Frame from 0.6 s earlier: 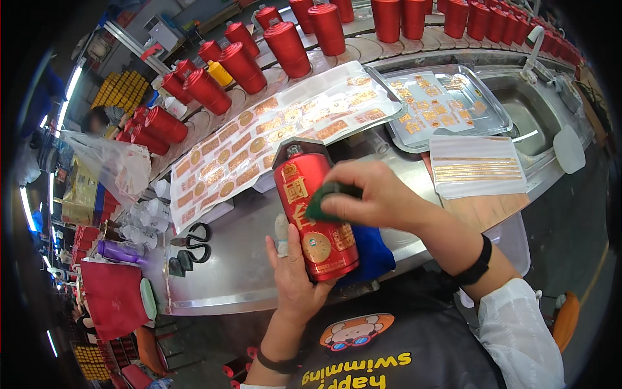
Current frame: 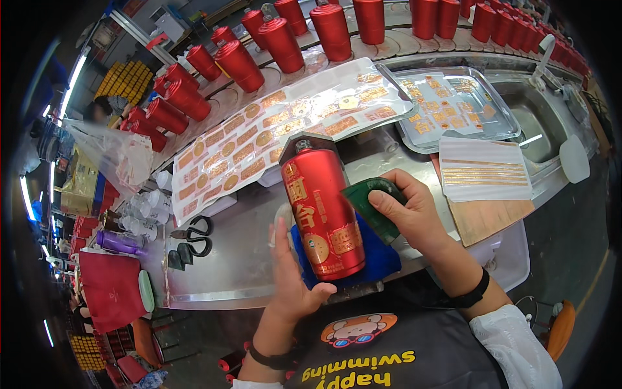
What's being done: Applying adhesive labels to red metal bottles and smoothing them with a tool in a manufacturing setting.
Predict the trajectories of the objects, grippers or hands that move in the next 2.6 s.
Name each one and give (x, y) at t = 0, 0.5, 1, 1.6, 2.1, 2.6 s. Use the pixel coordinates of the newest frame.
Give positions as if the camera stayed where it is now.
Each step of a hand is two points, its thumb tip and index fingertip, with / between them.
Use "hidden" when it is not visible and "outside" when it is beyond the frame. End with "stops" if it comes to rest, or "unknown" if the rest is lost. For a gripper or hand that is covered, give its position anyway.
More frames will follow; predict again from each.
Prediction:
green plastic scraper: (373, 207) (370, 210) (365, 192) (360, 192) (363, 196) (364, 201)
left hand: (338, 281)/(285, 215) (312, 191)/(288, 158) (302, 196)/(316, 189) (308, 200)/(303, 186) (314, 195)/(303, 177) (316, 199)/(302, 173)
right hand: (371, 195)/(370, 192) (368, 199)/(369, 195) (359, 179)/(360, 169) (348, 186)/(349, 173) (350, 187)/(350, 178) (350, 192)/(350, 182)

